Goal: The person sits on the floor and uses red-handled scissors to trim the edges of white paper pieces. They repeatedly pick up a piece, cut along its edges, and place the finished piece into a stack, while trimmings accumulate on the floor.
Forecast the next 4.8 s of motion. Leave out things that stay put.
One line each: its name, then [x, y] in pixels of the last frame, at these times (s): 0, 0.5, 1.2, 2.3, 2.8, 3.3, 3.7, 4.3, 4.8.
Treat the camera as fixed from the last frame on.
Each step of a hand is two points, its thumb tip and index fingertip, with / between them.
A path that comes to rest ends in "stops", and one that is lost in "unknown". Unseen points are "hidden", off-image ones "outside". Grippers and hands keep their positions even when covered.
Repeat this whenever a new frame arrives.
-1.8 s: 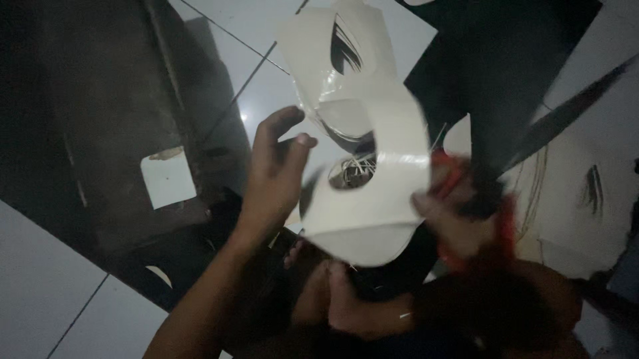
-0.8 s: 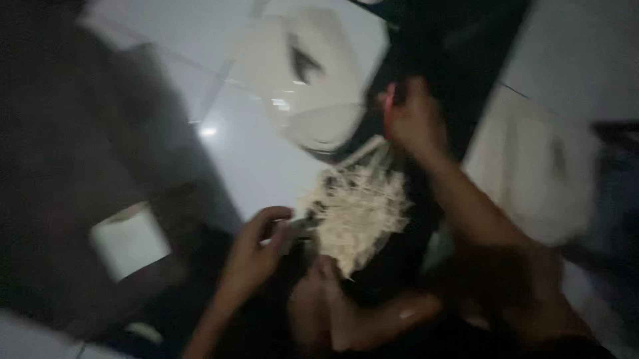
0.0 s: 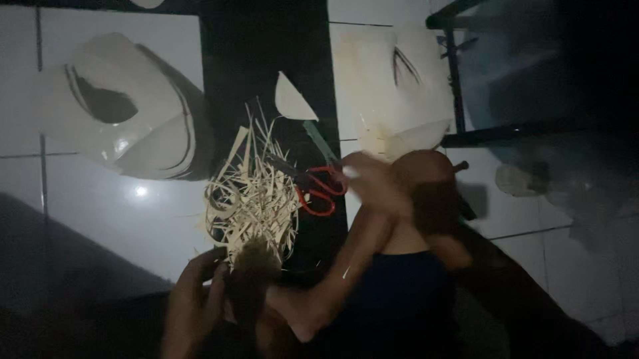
white U-shaped paper piece: [404, 95] [404, 95] [404, 95] [406, 97] [291, 177] [182, 221] [169, 202] [141, 228] [161, 228]
red-handled scissors: [310, 184] [310, 184] [310, 184] [310, 184] [310, 184] [318, 185] [317, 186] [308, 223] [271, 220]
left hand: [224, 265]/[221, 246] [223, 284]/[219, 268] [245, 284]/[245, 267] [247, 285]/[243, 260] [288, 283]/[274, 241] [229, 247]/[208, 214] [197, 207]/[175, 182] [202, 223]/[209, 205] [209, 194]/[209, 179]
right hand: [350, 177]/[352, 159] [314, 253]/[314, 234] [222, 320]/[213, 291] [386, 132]/[417, 88] [318, 252]/[306, 242] [328, 194]/[332, 173] [328, 208]/[328, 190] [315, 246]/[308, 244] [261, 236]/[253, 224]

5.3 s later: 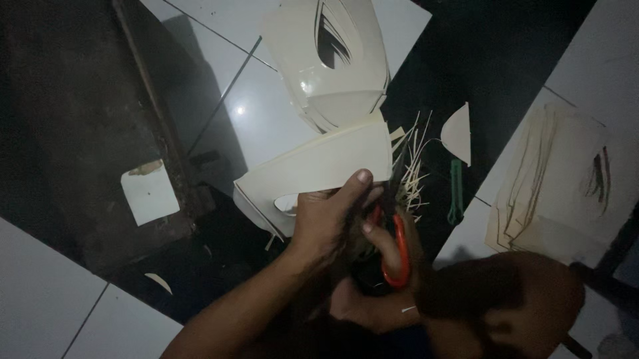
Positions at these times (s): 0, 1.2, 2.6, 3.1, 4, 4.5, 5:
white U-shaped paper piece: [310, 172] [321, 177] [325, 129] [337, 139] [346, 155] [342, 157] [351, 171]
red-handled scissors: [389, 214] [408, 217] [393, 251] [399, 249] [401, 248] [390, 248] [400, 238]
left hand: [364, 175]/[367, 162] [378, 188]/[383, 180] [334, 212]/[328, 140] [365, 204]/[340, 153] [372, 202]/[349, 142] [357, 178]/[346, 154] [372, 197]/[364, 173]
right hand: [365, 222]/[359, 207] [382, 227]/[376, 227] [384, 277]/[385, 282] [373, 259]/[372, 259] [376, 230]/[378, 222] [361, 263]/[367, 246] [372, 241]/[378, 222]

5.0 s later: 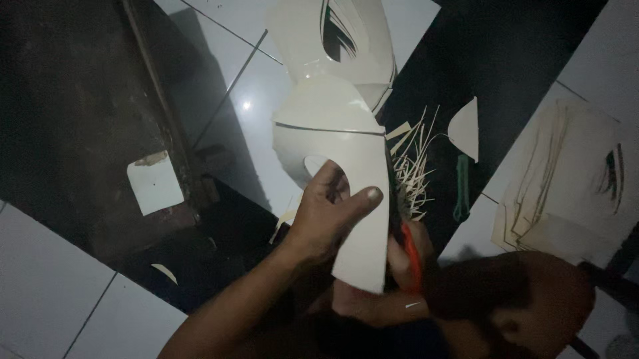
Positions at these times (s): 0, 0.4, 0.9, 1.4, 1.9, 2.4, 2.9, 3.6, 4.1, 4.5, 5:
white U-shaped paper piece: [354, 165] [353, 182] [351, 182] [360, 184] [335, 172] [333, 171] [331, 166] [340, 172] [349, 178] [340, 168] [350, 172]
red-handled scissors: [402, 231] [404, 231] [402, 230] [426, 234] [410, 238] [407, 233] [399, 249] [402, 247] [401, 242] [400, 255] [403, 242]
left hand: [375, 191]/[368, 167] [374, 191]/[375, 181] [374, 195]/[373, 186] [387, 219]/[387, 192] [356, 189]/[353, 182] [358, 190]/[353, 184] [355, 191]/[350, 186] [361, 198]/[357, 194] [367, 223]/[362, 213] [364, 194]/[355, 174] [374, 215]/[367, 194]
right hand: [375, 236]/[382, 216] [379, 228]/[384, 210] [357, 261]/[364, 237] [402, 236]/[406, 217] [384, 246]/[375, 246] [391, 251]/[388, 245] [386, 273]/[381, 271] [379, 267]/[383, 262] [384, 253]/[377, 249] [384, 264]/[378, 266] [384, 253]/[381, 250]

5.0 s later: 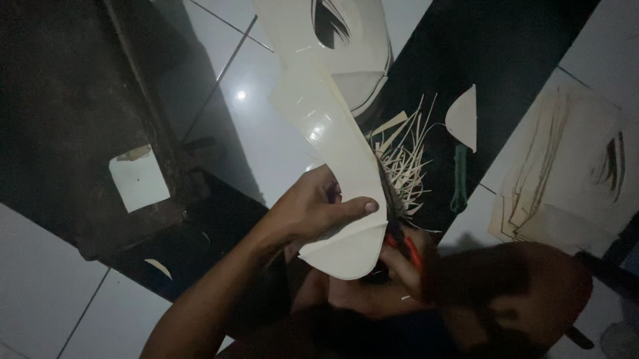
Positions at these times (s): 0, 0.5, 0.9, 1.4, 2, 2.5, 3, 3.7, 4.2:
white U-shaped paper piece: [344, 165] [357, 158] [362, 158] [367, 177] [374, 204] [381, 224] [359, 207] [327, 182] [328, 133]
red-handled scissors: [399, 234] [396, 243] [407, 246] [408, 239] [409, 232] [413, 225] [413, 219] [397, 208] hidden
left hand: [370, 208]/[362, 187] [354, 172]/[349, 143] [357, 186]/[358, 167] [371, 195]/[371, 163] [379, 202]/[378, 161] [385, 204]/[380, 166] [368, 199]/[378, 177] [317, 173]/[310, 108] [302, 128]/[242, 63]
right hand: [381, 245]/[378, 243] [371, 252]/[368, 256] [373, 246]/[369, 248] [381, 234]/[378, 237] [375, 234]/[377, 241] [377, 230]/[379, 235] [393, 233]/[390, 235] [393, 230]/[408, 212] [387, 221]/[387, 194]

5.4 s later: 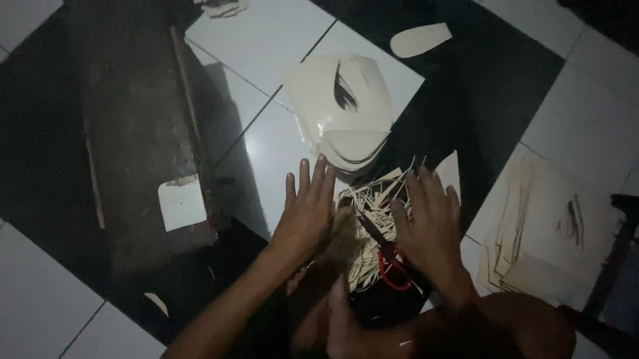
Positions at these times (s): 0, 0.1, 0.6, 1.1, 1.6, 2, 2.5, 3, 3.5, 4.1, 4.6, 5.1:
left hand: [348, 208]/[327, 167] [348, 212]/[329, 169] [342, 213]/[327, 174] [343, 213]/[328, 172] [348, 214]/[328, 174] [346, 217]/[330, 175] [349, 217]/[331, 176] [347, 218]/[330, 175] [349, 218]/[330, 176] [346, 219]/[331, 178] [341, 243]/[343, 203] [342, 242]/[349, 205]
right hand: [395, 205]/[412, 174] [396, 215]/[412, 186] [401, 217]/[417, 188] [394, 213]/[409, 185] [389, 214]/[406, 184] [384, 217]/[402, 186] [388, 216]/[402, 188] [387, 216]/[401, 187] [387, 217]/[401, 188] [385, 220]/[398, 191] [356, 251]/[373, 208] [363, 236]/[374, 206]

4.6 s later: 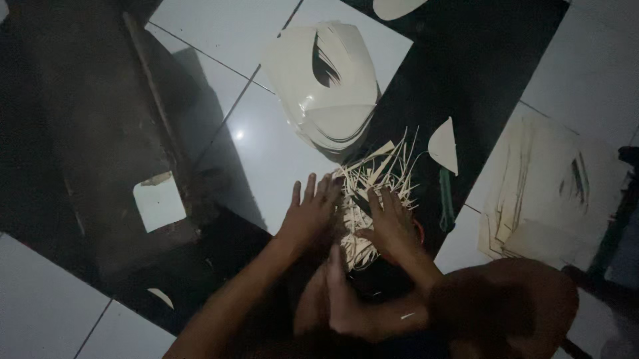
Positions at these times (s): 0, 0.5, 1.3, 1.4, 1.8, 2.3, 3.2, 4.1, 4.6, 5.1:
small half-round white paper piece: [443, 146] [443, 146] [443, 146] [443, 146] [443, 146] [443, 146] [443, 146] [406, 149] [350, 192] [345, 192]
green cutter: [446, 198] [446, 198] [446, 198] [446, 198] [446, 198] [446, 198] [446, 198] [446, 198] [446, 198] [452, 235]
left hand: [339, 223]/[338, 182] [341, 221]/[344, 184] [338, 220]/[342, 186] [337, 221]/[341, 186] [336, 219]/[341, 185] [332, 219]/[337, 185] [341, 238]/[336, 193] [334, 230]/[338, 193] [341, 235]/[351, 192] [337, 232]/[346, 196]
right hand: [356, 230]/[370, 184] [361, 213]/[370, 182] [359, 210]/[368, 181] [361, 211]/[370, 182] [361, 212]/[369, 183] [357, 208]/[366, 179] [381, 168]/[393, 145] [410, 155]/[418, 156] [350, 209]/[354, 178] [449, 202]/[454, 193]

